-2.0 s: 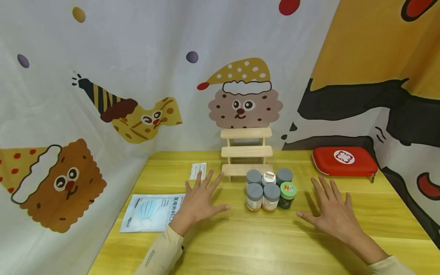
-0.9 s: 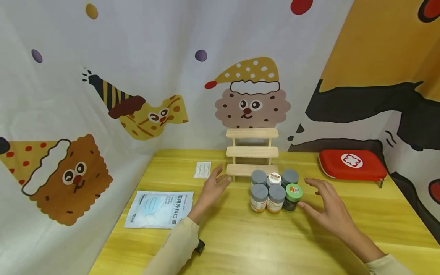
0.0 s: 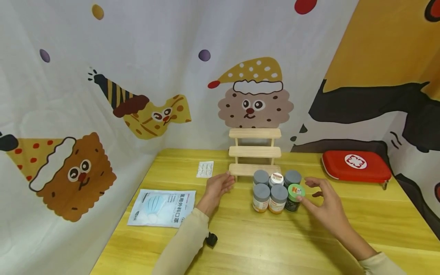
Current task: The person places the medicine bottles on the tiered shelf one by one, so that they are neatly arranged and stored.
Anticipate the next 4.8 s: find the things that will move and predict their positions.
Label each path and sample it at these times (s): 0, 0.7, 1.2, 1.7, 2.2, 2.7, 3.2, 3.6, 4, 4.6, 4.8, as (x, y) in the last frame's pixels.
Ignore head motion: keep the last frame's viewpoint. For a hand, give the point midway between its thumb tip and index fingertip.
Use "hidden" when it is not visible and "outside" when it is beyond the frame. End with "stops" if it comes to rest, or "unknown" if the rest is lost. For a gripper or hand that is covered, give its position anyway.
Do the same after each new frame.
dark bottle with green cap: (294, 197) (295, 197) (295, 196) (300, 195) (305, 187) (299, 172) (288, 156) (281, 145) (274, 131) (253, 122) (250, 121)
right hand: (303, 189) (298, 192) (299, 193) (305, 190) (310, 183) (307, 166) (294, 147) (285, 136) (278, 120) (256, 113) (252, 112)

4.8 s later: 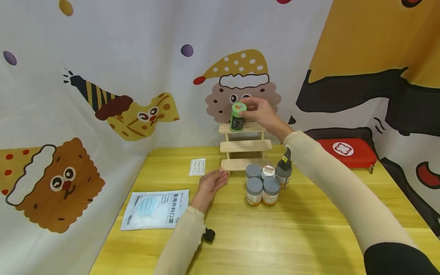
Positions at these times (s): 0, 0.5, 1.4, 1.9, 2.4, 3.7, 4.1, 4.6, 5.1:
dark bottle with green cap: (238, 116) (231, 116) stops
right hand: (240, 107) (233, 107) (231, 107) (246, 115) (257, 130) (276, 180) (276, 185) (273, 187) (273, 188)

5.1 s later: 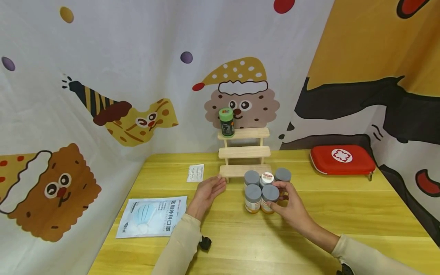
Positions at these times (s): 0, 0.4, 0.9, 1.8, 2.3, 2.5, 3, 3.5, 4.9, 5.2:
gray-capped bottle with white and orange label: (269, 199) (270, 199) (272, 199) (275, 185) (272, 163) (270, 156) (261, 143) (254, 132) (245, 122) (244, 121)
right hand: (272, 195) (272, 195) (274, 195) (276, 179) (275, 154) (272, 146) (262, 135) (257, 123) (248, 111) (247, 111)

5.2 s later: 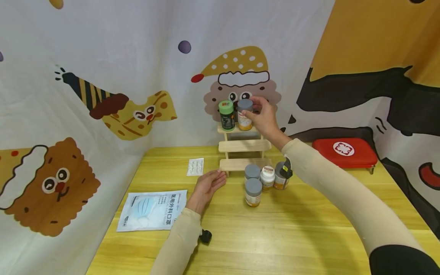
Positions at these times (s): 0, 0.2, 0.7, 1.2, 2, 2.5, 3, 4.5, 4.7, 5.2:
right hand: (248, 104) (249, 106) (256, 114) (262, 132) (260, 168) (262, 184) (259, 188) (255, 194) stops

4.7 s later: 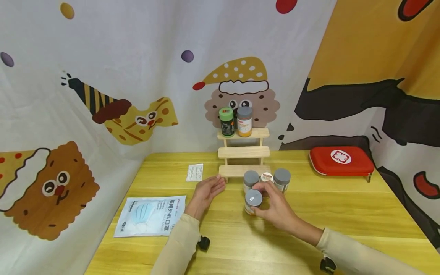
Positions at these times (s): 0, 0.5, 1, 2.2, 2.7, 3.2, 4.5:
gray-capped bottle with white and orange label: (253, 202) (254, 202) (258, 192) (261, 151) (265, 133) (263, 124) (261, 121)
right hand: (254, 201) (255, 198) (260, 188) (266, 143) (268, 123) (265, 114) (264, 110)

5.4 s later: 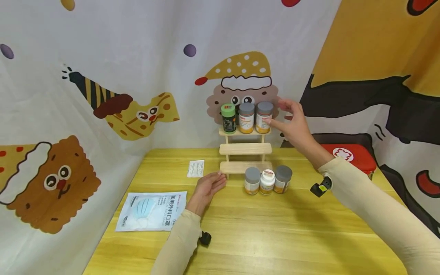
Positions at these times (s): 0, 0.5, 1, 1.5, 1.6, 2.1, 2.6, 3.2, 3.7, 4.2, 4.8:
gray-capped bottle with white and orange label: (282, 180) (282, 180) (282, 180) (282, 180) (282, 180) (283, 180) (282, 180) (284, 176) (286, 163) (279, 154) (260, 146)
right hand: (274, 110) (290, 122) (294, 139) (287, 159) (286, 163) (284, 173) (283, 174) (285, 171) (287, 156) (282, 147) (262, 139)

